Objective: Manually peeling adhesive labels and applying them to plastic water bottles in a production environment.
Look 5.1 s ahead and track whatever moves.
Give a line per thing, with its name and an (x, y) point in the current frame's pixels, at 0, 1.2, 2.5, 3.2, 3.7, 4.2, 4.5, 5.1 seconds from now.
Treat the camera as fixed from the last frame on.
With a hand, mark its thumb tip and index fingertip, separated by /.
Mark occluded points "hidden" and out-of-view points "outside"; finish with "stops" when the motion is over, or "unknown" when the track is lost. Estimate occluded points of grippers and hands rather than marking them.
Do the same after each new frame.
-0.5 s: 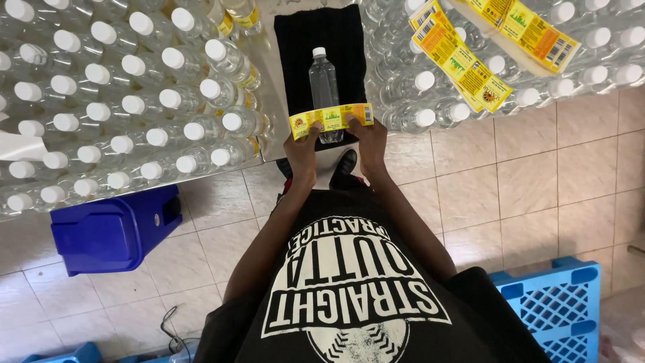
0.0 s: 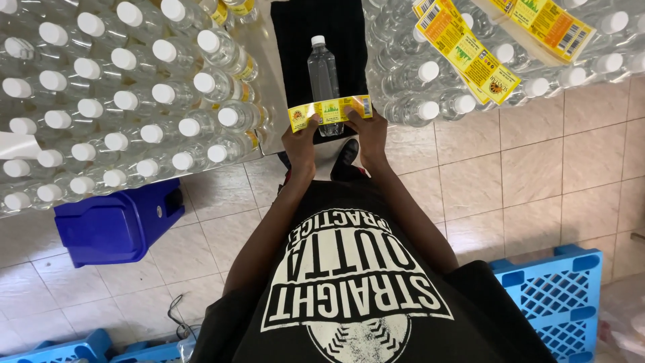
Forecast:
clear plastic bottle with white cap: (324, 87) (324, 87) (314, 117) (346, 110) (409, 92) (366, 159) (363, 146) (234, 6)
yellow adhesive label: (330, 111) (324, 109) (341, 151) (326, 148) (353, 85) (332, 144) (327, 137) (234, 16)
left hand: (321, 110)/(316, 117) (318, 113)/(312, 114) (346, 105)/(304, 78) (369, 130)/(338, 73) (368, 140)/(360, 105) (352, 134)/(340, 105) (345, 147)/(328, 108) (293, 170)/(286, 151)
right hand: (343, 108)/(350, 103) (329, 108)/(342, 107) (342, 146)/(348, 87) (352, 147)/(364, 107) (390, 96)/(422, 71) (338, 179)/(360, 127) (342, 172)/(356, 116) (232, 36)/outside

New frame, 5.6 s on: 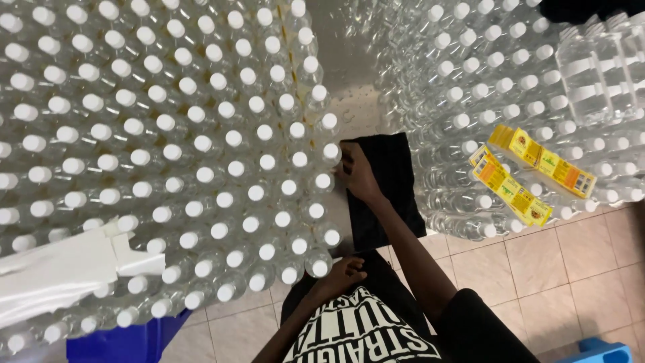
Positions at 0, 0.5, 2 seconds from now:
left hand: (367, 272)/(362, 261) (359, 270)/(363, 262) (335, 316)/(341, 296)
right hand: (333, 168)/(337, 146) outside (370, 188)/(382, 175)

